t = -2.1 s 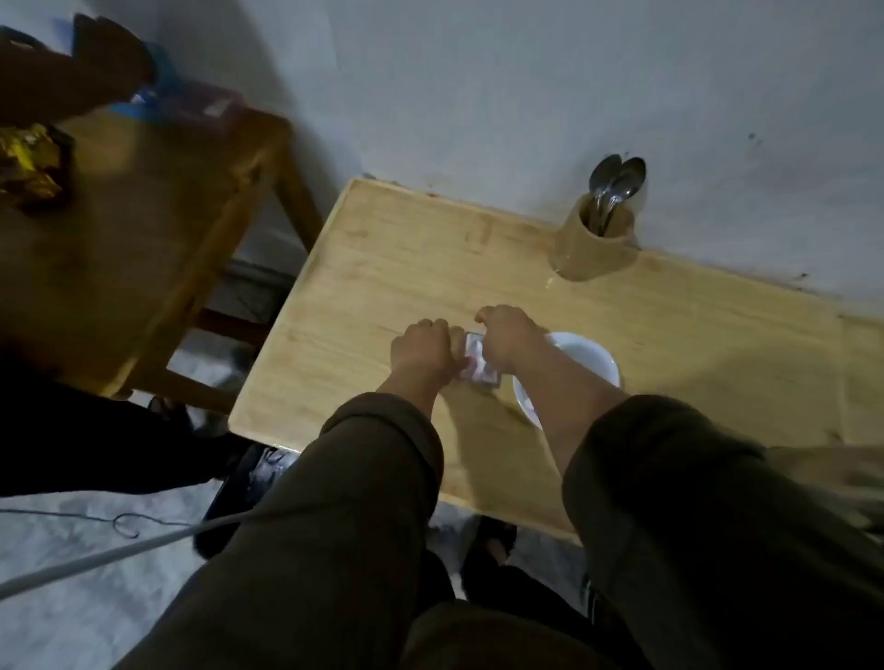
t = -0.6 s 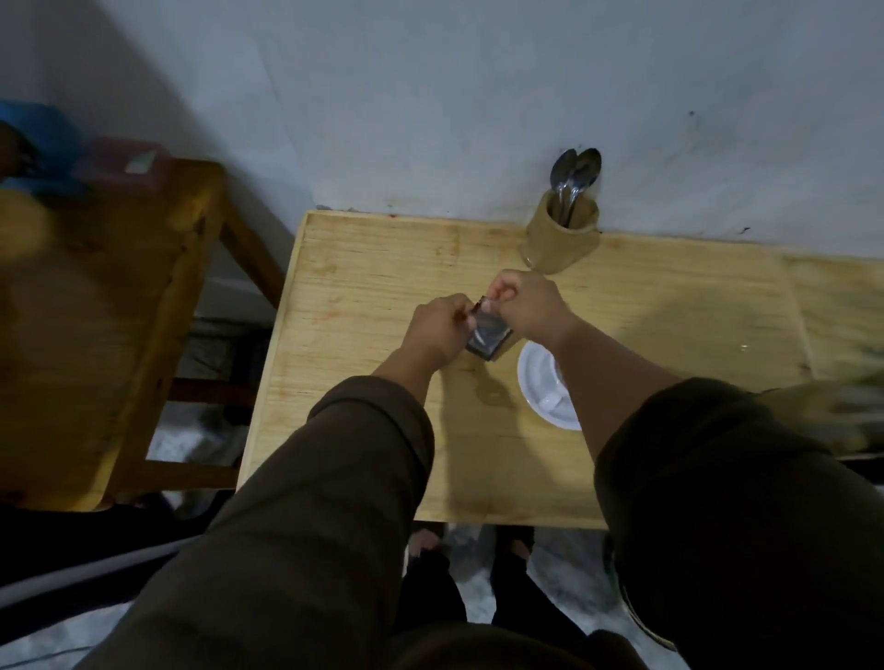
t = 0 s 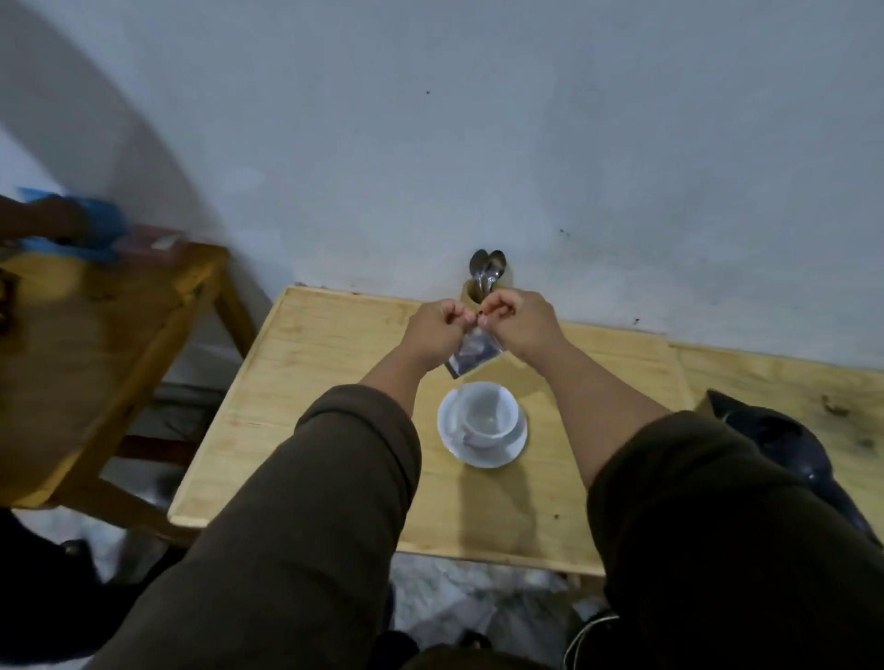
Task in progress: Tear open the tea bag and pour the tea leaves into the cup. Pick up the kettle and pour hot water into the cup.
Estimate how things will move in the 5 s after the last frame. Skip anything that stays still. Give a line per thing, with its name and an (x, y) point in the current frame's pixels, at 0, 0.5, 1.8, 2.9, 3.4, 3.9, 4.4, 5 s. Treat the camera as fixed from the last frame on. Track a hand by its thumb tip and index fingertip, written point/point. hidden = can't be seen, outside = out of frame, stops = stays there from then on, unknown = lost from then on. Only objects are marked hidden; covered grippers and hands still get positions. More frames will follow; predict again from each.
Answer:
small silver tea packet: (472, 349) (491, 386) (482, 416) (485, 393) (490, 389) (489, 393) (428, 381) (402, 431)
left hand: (468, 318)/(475, 325) (489, 360)/(503, 374) (470, 381)/(464, 401) (477, 355)/(480, 392) (483, 355)/(484, 392) (476, 394)/(476, 398) (414, 385)/(404, 381) (390, 437)/(377, 430)
right hand: (483, 322)/(480, 315) (514, 357)/(510, 358) (520, 426)/(513, 429) (502, 400)/(504, 402) (504, 397)/(501, 399) (503, 405)/(499, 391) (450, 390)/(439, 393) (416, 432)/(422, 437)

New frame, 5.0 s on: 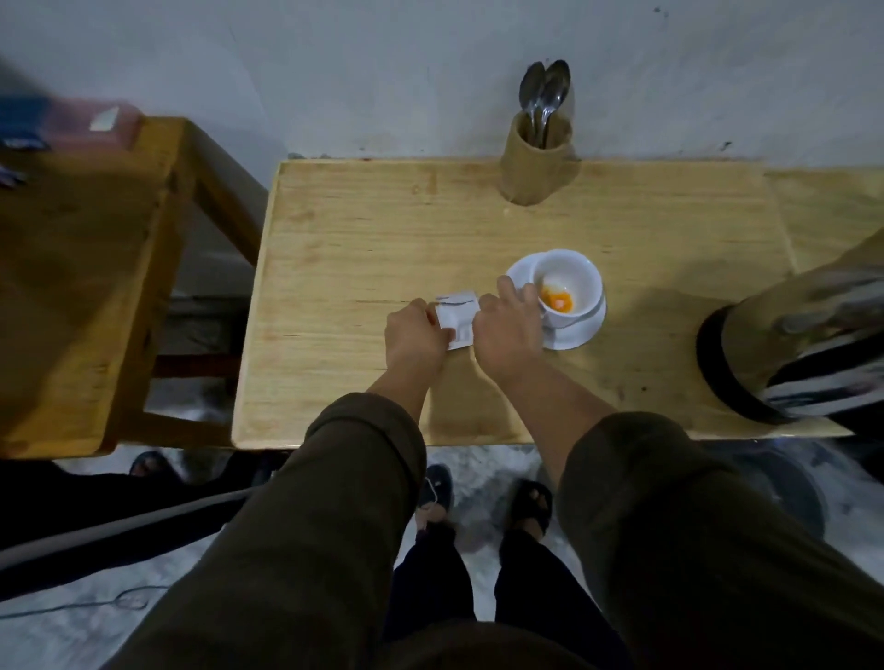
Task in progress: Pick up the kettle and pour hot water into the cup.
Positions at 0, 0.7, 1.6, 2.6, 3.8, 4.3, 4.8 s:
steel kettle with black lid and handle: (822, 345) (822, 345) (799, 310) (712, 298) (727, 290) (726, 287) (718, 284)
left hand: (449, 330)/(431, 324) (567, 394)/(542, 373) (656, 426)/(615, 410) (545, 306)/(511, 320) (546, 307)/(511, 313) stops
right hand: (482, 322)/(486, 326) (682, 349)/(679, 334) outside (835, 241)/(838, 231) (834, 223)/(824, 206) (827, 214)/(820, 193) (817, 214)/(812, 187)

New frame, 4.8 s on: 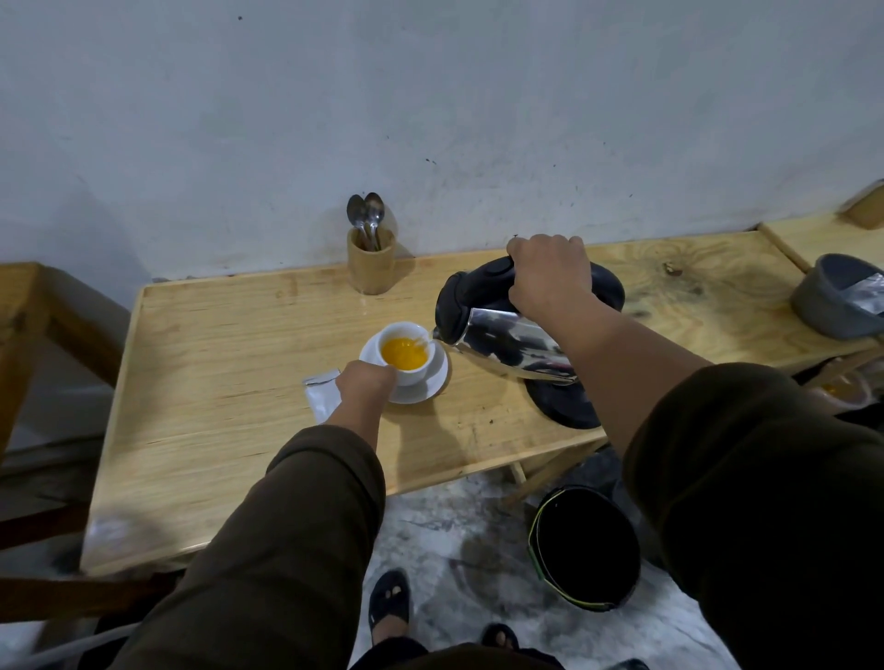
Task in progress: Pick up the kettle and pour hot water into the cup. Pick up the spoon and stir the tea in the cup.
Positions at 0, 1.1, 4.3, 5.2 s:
steel kettle with black lid and handle: (518, 327) (606, 338) (624, 318) (624, 318)
metal spoon: (374, 232) (374, 232) (375, 214) (421, 333)
left hand: (391, 367)/(370, 377) (502, 437)/(472, 424) (381, 344)/(378, 342) (387, 369)/(374, 373)
right hand: (522, 269)/(518, 254) (689, 356)/(685, 333) (379, 215)/(380, 222) (414, 320)/(406, 321)

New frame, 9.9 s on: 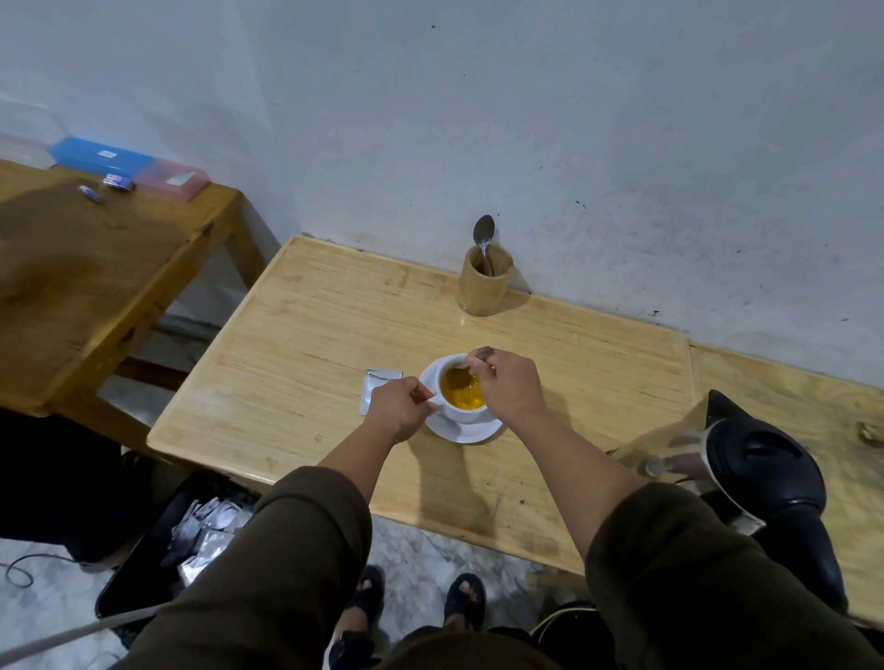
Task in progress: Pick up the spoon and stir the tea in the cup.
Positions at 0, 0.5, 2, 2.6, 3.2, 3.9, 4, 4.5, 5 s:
metal spoon: (475, 367) (482, 366) (484, 370) (473, 376) (491, 420) (504, 443) (517, 444) (530, 443) (530, 443)
left hand: (437, 400)/(426, 397) (438, 400)/(425, 397) (437, 401)/(426, 398) (437, 400)/(426, 397) (433, 398)/(426, 397) (427, 429)/(419, 402) (429, 429)/(420, 409) (443, 429)/(425, 390) (443, 427)/(420, 386)
right hand: (473, 353)/(467, 365) (479, 353)/(472, 360) (483, 354)/(487, 368) (471, 365)/(471, 379) (487, 431)/(483, 423) (490, 475)/(497, 468) (506, 467)/(508, 464) (537, 460)/(528, 454) (526, 459)/(532, 464)

